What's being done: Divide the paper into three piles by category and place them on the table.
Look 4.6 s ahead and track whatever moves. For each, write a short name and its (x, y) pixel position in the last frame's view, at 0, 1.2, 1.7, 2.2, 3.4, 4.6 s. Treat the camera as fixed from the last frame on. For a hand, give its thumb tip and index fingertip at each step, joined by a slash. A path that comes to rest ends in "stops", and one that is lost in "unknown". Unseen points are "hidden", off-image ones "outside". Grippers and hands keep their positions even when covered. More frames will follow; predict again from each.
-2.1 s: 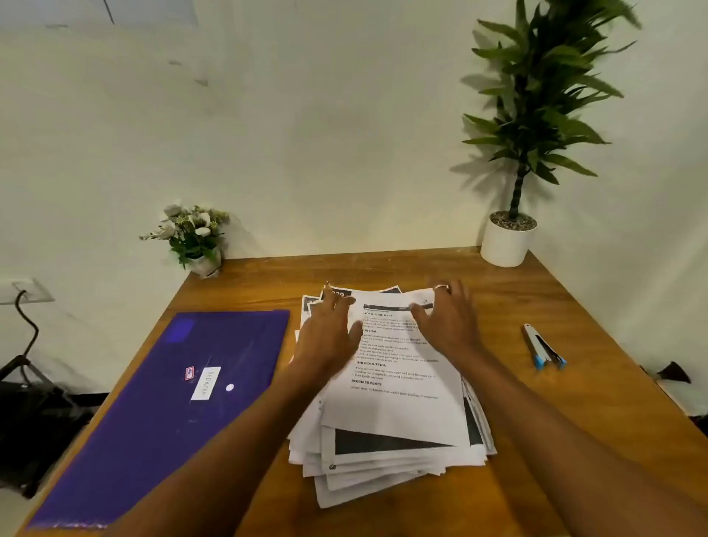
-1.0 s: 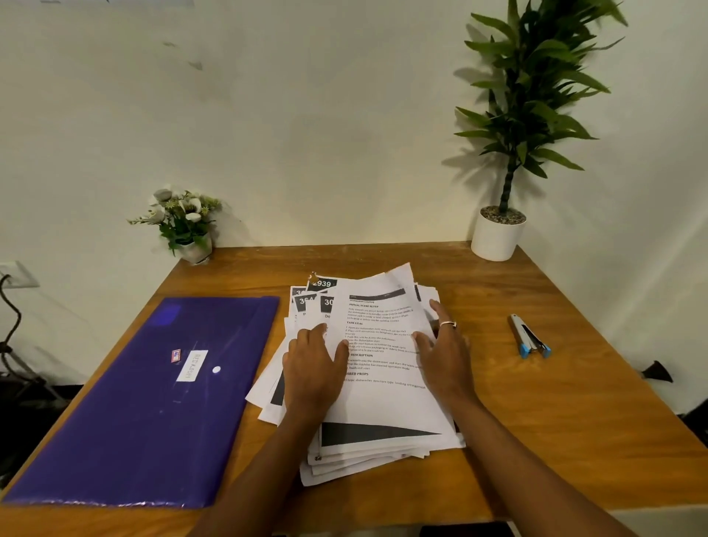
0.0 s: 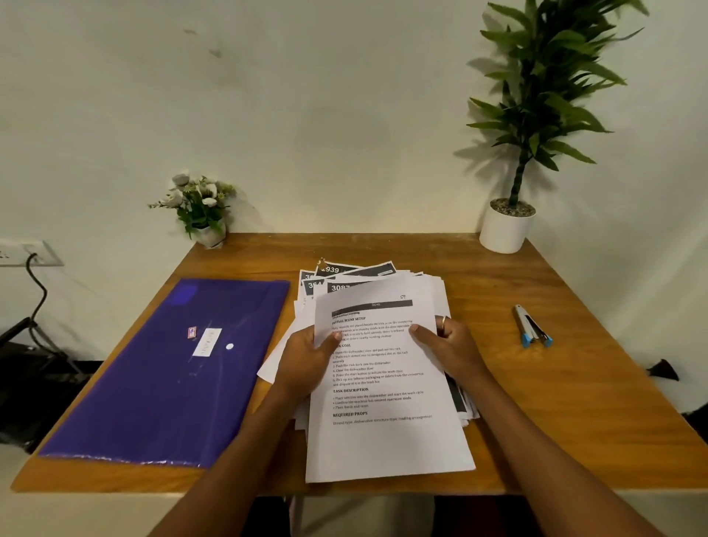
text sheet with thin dark header: (383, 371) (554, 435) (566, 406) (586, 413) (574, 407) (574, 407)
dark-banded sheet numbered 3087: (345, 287) (345, 287) (345, 287) (345, 287) (371, 336) (191, 401)
left hand: (339, 333)/(340, 331) (356, 353)/(343, 336) (355, 353)/(341, 334) (353, 355)/(339, 336) (345, 339)/(313, 312) (238, 328)/(250, 336)
right hand: (412, 328)/(412, 324) (500, 385)/(528, 361) (518, 355)/(558, 343) (546, 364)/(575, 347) (415, 308)/(419, 311) (286, 386)/(293, 378)

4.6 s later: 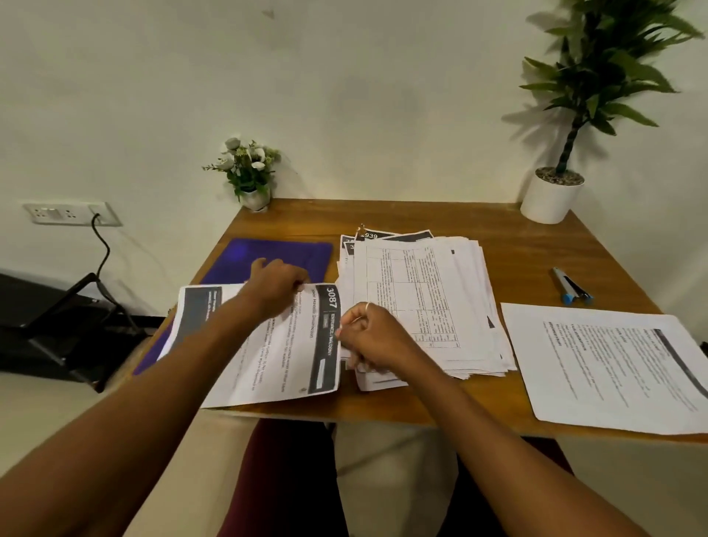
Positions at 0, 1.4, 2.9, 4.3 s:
dark-banded sheet numbered 3087: (254, 341) (223, 347) (235, 340) (235, 340)
sheet with printed table: (412, 299) (428, 303) (319, 238) (292, 239)
sheet with printed table: hidden hidden (431, 284) (425, 302)
left hand: (291, 282)/(302, 290) (280, 297)/(279, 281) (263, 239)/(266, 232) (378, 282)/(361, 258)
right hand: (340, 332)/(345, 326) (474, 269)/(474, 276) (404, 290)/(403, 293) (412, 290)/(419, 283)

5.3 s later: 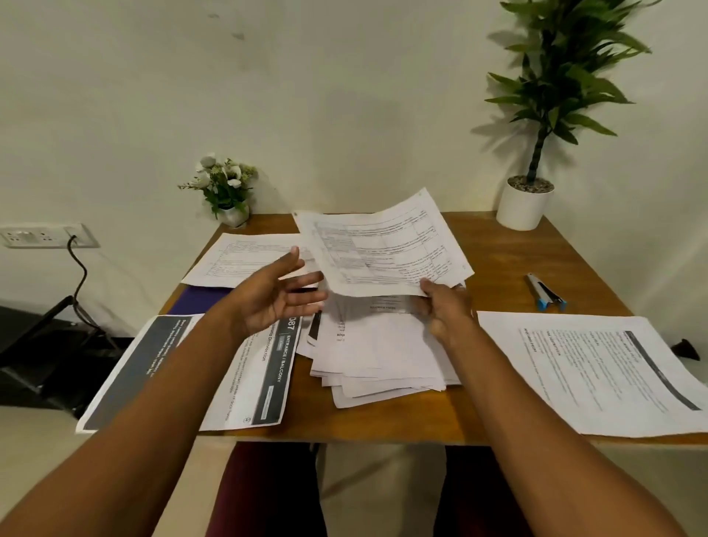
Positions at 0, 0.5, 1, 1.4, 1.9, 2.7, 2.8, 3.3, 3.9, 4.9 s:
sheet with printed table: (382, 249) (331, 256) (271, 247) (262, 259) stops
text sheet with thin dark header: (398, 338) (398, 338) (398, 338) (398, 338) (398, 338) (419, 307) (418, 306) (429, 292) (540, 323) (622, 381)
left hand: (300, 253)/(312, 265) (287, 287)/(281, 272) (220, 277)/(220, 262) (205, 264)/(185, 249) (360, 299)/(355, 291) (379, 313)/(355, 296) (378, 312)/(354, 296) (368, 306)/(349, 295) (369, 315)/(358, 304) (375, 313)/(349, 298)
right hand: (417, 285)/(424, 275) (362, 296)/(375, 276) (366, 296)/(372, 288) (368, 297)/(370, 291) (394, 284)/(395, 282) (436, 295)/(459, 278) (439, 292)/(459, 275) (459, 281)/(468, 273) (587, 354)/(604, 342) (509, 346)/(533, 325)

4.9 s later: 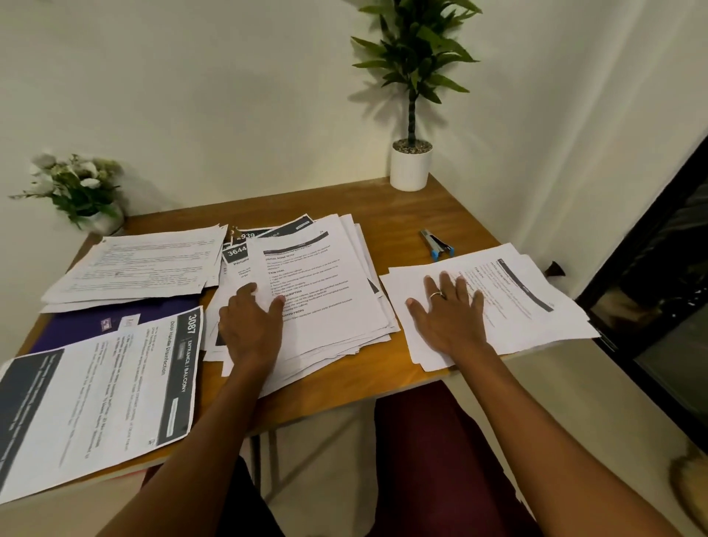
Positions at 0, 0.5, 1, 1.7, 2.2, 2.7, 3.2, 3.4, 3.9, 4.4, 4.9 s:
text sheet with thin dark header: (313, 288) (299, 271) (377, 282) (472, 303) (485, 302) stops
dark-banded sheet numbered 3644: (237, 264) (237, 264) (237, 264) (237, 264) (300, 284) (290, 283) (296, 264) (261, 275) (82, 365) (90, 404) (63, 410)
left hand: (281, 296)/(252, 286) (248, 285)/(252, 284) (307, 298)/(307, 290) (402, 275)/(394, 263) (289, 292)/(246, 289) (286, 297)/(243, 282) (242, 273)/(250, 273) (212, 276)/(219, 272) (55, 309)/(102, 289) (95, 332)/(117, 315) (199, 306)/(215, 300)
right hand: (410, 298)/(429, 274) (372, 256)/(384, 239) (420, 249)/(432, 243) (436, 300)/(442, 281) (417, 294)/(423, 278) (324, 276)/(340, 250) (329, 237)/(351, 219) (308, 245)/(313, 228) (197, 346)/(195, 315) (270, 302)/(281, 292) (314, 281)/(335, 244)

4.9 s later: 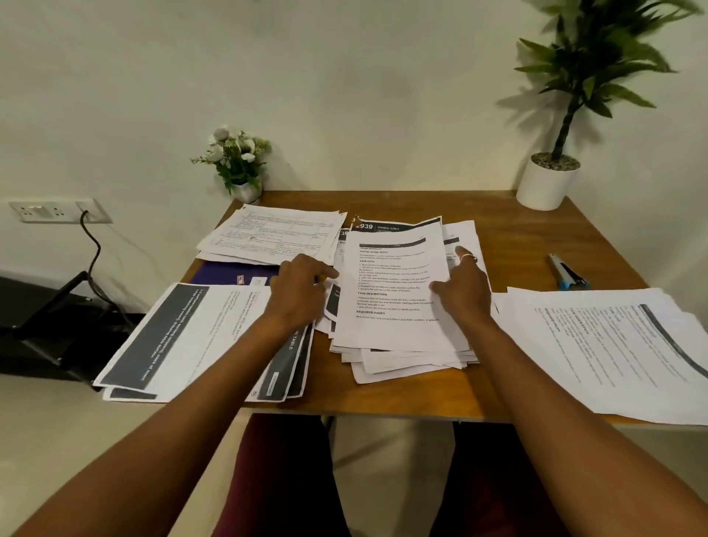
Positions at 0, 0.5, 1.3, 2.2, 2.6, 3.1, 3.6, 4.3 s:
text sheet with thin dark header: (395, 286) (420, 267) (593, 318) (642, 354) (621, 350) stops
dark-banded sheet numbered 2939: (368, 226) (368, 226) (368, 226) (404, 275) (408, 276) (425, 262) (321, 297) (230, 339)
left hand: (322, 282)/(337, 279) (368, 278)/(349, 260) (504, 302)/(495, 296) (417, 275)/(409, 260) (368, 284)/(349, 263) (364, 257)/(369, 259) (305, 242)/(302, 248) (249, 286)/(263, 284)
right hand: (428, 283)/(456, 250) (468, 272)/(469, 267) (662, 312)/(686, 305) (540, 309)/(536, 304) (445, 310)/(450, 287) (464, 260)/(484, 256) (406, 277)/(420, 252) (400, 293)/(427, 275)

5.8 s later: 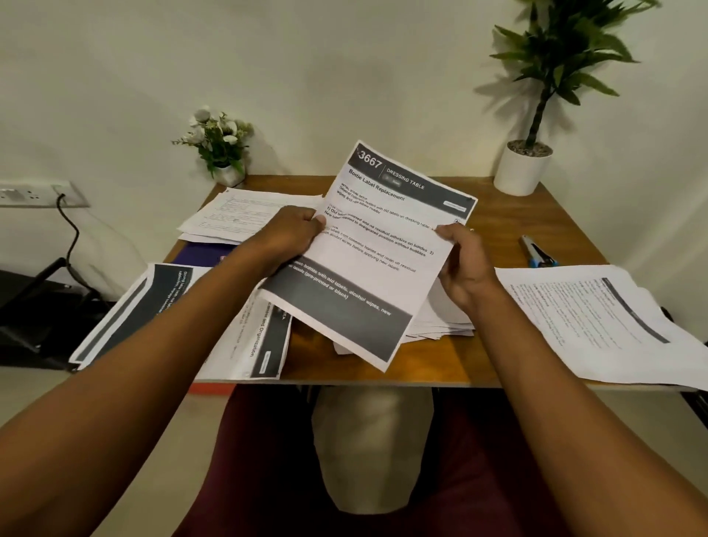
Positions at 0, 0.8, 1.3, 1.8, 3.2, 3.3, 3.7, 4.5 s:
dark-banded sheet numbered 3667: (371, 252) (210, 308) (208, 320) (197, 320) stops
text sheet with thin dark header: (437, 316) (437, 316) (437, 316) (408, 266) (409, 257) (407, 258) (411, 261) (414, 264)
left hand: (325, 215)/(331, 231) (212, 255)/(219, 263) (267, 257)/(274, 246) (374, 273)/(357, 255) (360, 247)/(354, 251) (358, 248)/(355, 255) (357, 255)/(358, 269) (351, 255)/(355, 267)
right hand: (434, 231)/(432, 216) (404, 274)/(403, 266) (416, 279)/(442, 258) (435, 278)/(447, 258) (461, 270)/(456, 261) (454, 270)/(453, 262) (445, 261)/(453, 264) (450, 266)/(454, 260)

